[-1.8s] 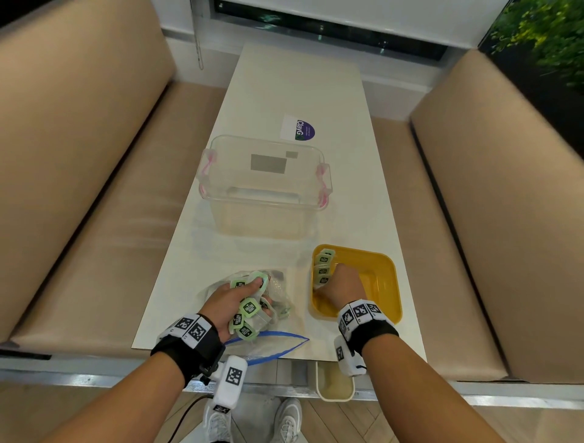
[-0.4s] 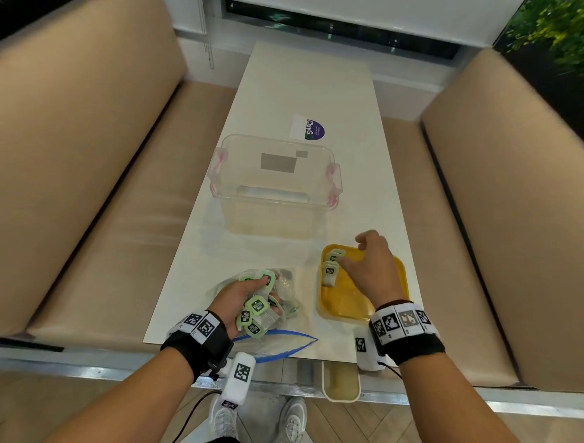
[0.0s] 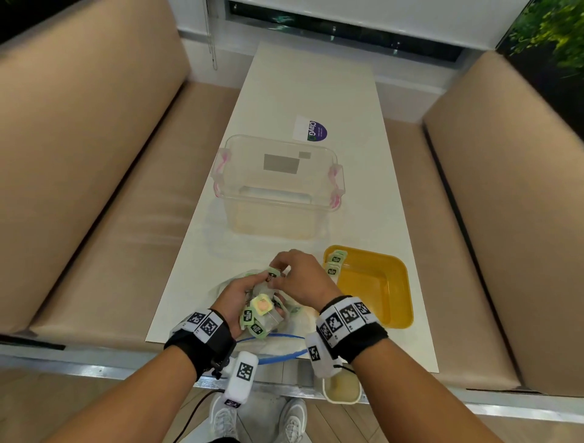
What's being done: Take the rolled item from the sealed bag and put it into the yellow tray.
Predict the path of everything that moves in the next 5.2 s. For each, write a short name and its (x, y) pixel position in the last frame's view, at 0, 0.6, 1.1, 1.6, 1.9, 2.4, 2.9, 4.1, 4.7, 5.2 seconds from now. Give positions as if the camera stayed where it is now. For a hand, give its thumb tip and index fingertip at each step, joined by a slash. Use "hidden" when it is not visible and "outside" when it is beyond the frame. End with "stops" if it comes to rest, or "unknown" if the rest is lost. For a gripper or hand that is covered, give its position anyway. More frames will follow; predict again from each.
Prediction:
green-and-white rolled item: (273, 272) (327, 243) (346, 276) (334, 281) (333, 279) (333, 281) (333, 281) (333, 281) hidden hidden
green-and-white rolled item: hidden hidden hidden hidden hidden (261, 304) (264, 304) (338, 262) (338, 289) (335, 284)
left hand: (271, 275)/(284, 278) (262, 264)/(282, 275) (264, 266)/(283, 278) (264, 266)/(282, 278) (264, 266)/(282, 279) (263, 265)/(283, 280) (259, 265)/(283, 276) (265, 265)/(283, 280) stops
right hand: (270, 282)/(271, 271) (331, 244)/(319, 238) (351, 279)/(352, 275) (339, 285)/(335, 283) (338, 283)/(335, 279) (345, 279)/(349, 264) (266, 311)/(257, 287) (345, 258)/(339, 258) (345, 287)/(342, 285) (342, 290)/(335, 282)

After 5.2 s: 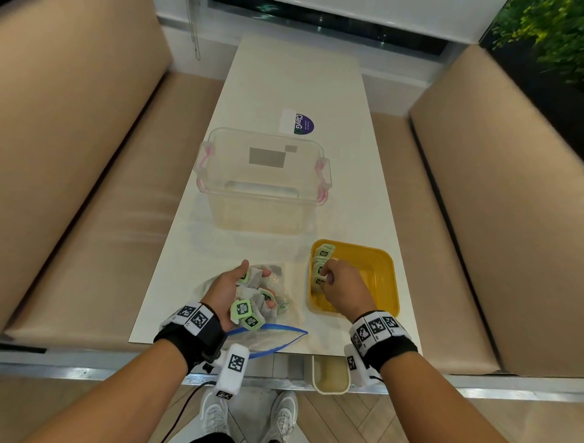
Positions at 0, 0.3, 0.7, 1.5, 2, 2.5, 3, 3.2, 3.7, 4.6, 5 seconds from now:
bunch of green-and-white rolled items: (249, 301) (249, 301) (250, 300) (249, 301) (245, 299) (243, 278) (254, 296) stops
green-and-white rolled item: hidden hidden hidden hidden (241, 305) (239, 297) (264, 268) (292, 258) (330, 274) (319, 285) (319, 285)
left hand: (251, 262)/(271, 278) (250, 261)/(271, 277) (250, 262)/(271, 277) (249, 262)/(270, 276) (243, 262)/(266, 273) (238, 262)/(263, 270) (241, 265)/(264, 270) stops
right hand: (330, 284)/(322, 277) (336, 287)/(341, 271) (315, 296)/(327, 293) (328, 285)/(337, 277) (238, 319)/(242, 284) (244, 305)/(239, 301) (278, 262)/(267, 258) (312, 257)/(295, 246) (344, 274)/(338, 275) (316, 294)/(333, 275) (313, 291)/(319, 288)

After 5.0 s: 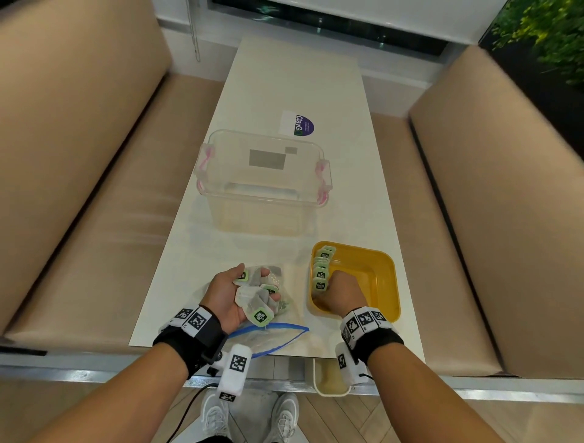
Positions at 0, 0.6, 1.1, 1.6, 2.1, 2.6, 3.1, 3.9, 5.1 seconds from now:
bunch of green-and-white rolled items: (255, 297) (256, 291) (250, 282) stops
green-and-white rolled item: (260, 313) (265, 308) (265, 297) (270, 296) (293, 290) (341, 270) (347, 277) (320, 295) (319, 289)
right hand: (314, 293)/(320, 290) (274, 305)/(287, 300) (278, 297)/(281, 298) (282, 297)/(284, 294) (302, 285)/(294, 272) (351, 272)/(342, 267) (351, 274)/(350, 276) (327, 301)/(326, 296) (313, 294)/(327, 299)

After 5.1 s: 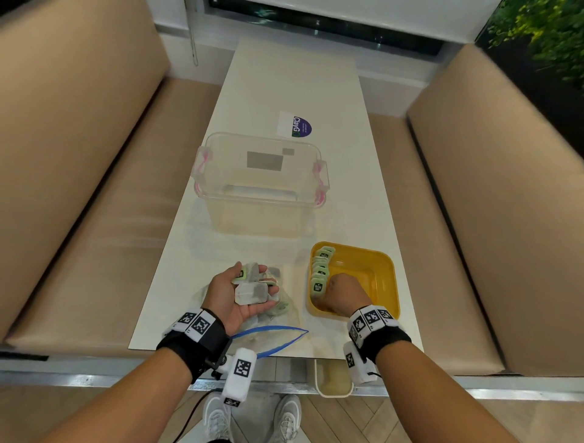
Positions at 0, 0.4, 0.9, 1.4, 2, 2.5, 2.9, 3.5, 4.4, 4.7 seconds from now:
green-and-white rolled item: (251, 293) (251, 293) (248, 294) (254, 293) (297, 271) (334, 273) (324, 297) (320, 297) (318, 290) (318, 290)
right hand: (312, 295)/(326, 299) (317, 296)/(332, 294) (249, 306)/(239, 285) (245, 299)/(254, 286) (306, 266)/(306, 267) (340, 269)/(343, 268) (328, 295)/(330, 292) (324, 295)/(328, 293) (313, 296)/(323, 296) (312, 294)/(333, 271)

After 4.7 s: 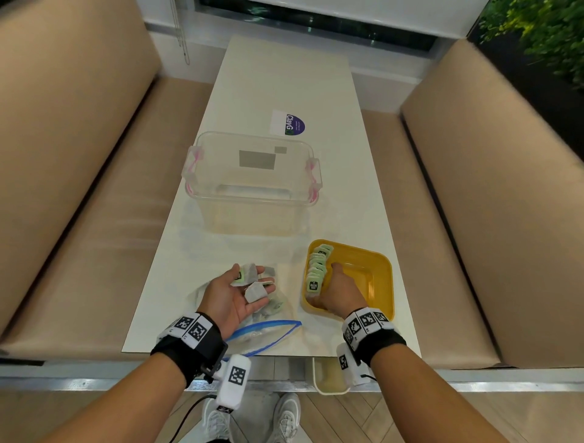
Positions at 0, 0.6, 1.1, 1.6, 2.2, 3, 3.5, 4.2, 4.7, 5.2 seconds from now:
bunch of green-and-white rolled items: (251, 282) (250, 283) (250, 283) (261, 302) (261, 300) (259, 299) (260, 298) hidden hidden hidden
green-and-white rolled item: (245, 275) (244, 275) (244, 275) (258, 271) (335, 260) (314, 294) stops
green-and-white rolled item: hidden hidden hidden hidden hidden hidden hidden (269, 294) (350, 257) (347, 256)
left hand: (239, 266)/(264, 273) (237, 267)/(262, 274) (236, 266)/(262, 273) (250, 264)/(270, 274) (241, 260)/(268, 276) (242, 262)/(268, 277) (246, 267)/(267, 276) (251, 268)/(274, 271) (262, 291)/(267, 280) (263, 286)/(268, 280)
right hand: (307, 293)/(328, 269) (305, 294)/(327, 250) (314, 280)/(338, 239) (248, 281)/(246, 272) (333, 265)/(335, 263) (314, 301)/(318, 288) (318, 295)/(327, 284) (271, 288)/(260, 282) (364, 259)/(353, 248) (364, 248)/(354, 247)

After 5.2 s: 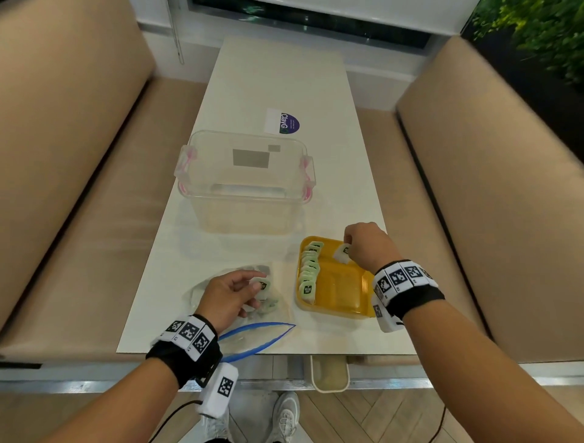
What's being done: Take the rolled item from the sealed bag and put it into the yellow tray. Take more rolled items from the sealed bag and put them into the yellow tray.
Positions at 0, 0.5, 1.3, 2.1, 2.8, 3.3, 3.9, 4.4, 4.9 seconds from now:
clear zip bag with blue seal: (252, 315) (252, 315) (252, 315) (252, 315) (252, 315) (252, 315) (214, 312) (200, 326) (205, 318)
green-and-white rolled item: (342, 253) (333, 255) (325, 255) (326, 253) stops
green-and-white rolled item: (260, 287) (256, 289) (257, 292) (309, 261) (329, 260) (327, 258) stops
left hand: (258, 284)/(263, 278) (254, 284)/(257, 281) (254, 288)/(255, 287) (262, 280)/(265, 277) (253, 362)/(258, 335) (251, 359)/(256, 331) (241, 355)/(248, 318) (234, 317)/(230, 277) (214, 317)/(211, 289)
right hand: (359, 245)/(349, 245) (342, 248)/(338, 250) (339, 248)/(333, 248) (311, 256)/(309, 257) (343, 253)/(332, 256) (343, 251)/(332, 251) (261, 319)/(259, 312) (243, 346)/(238, 338) (235, 355)/(227, 345)

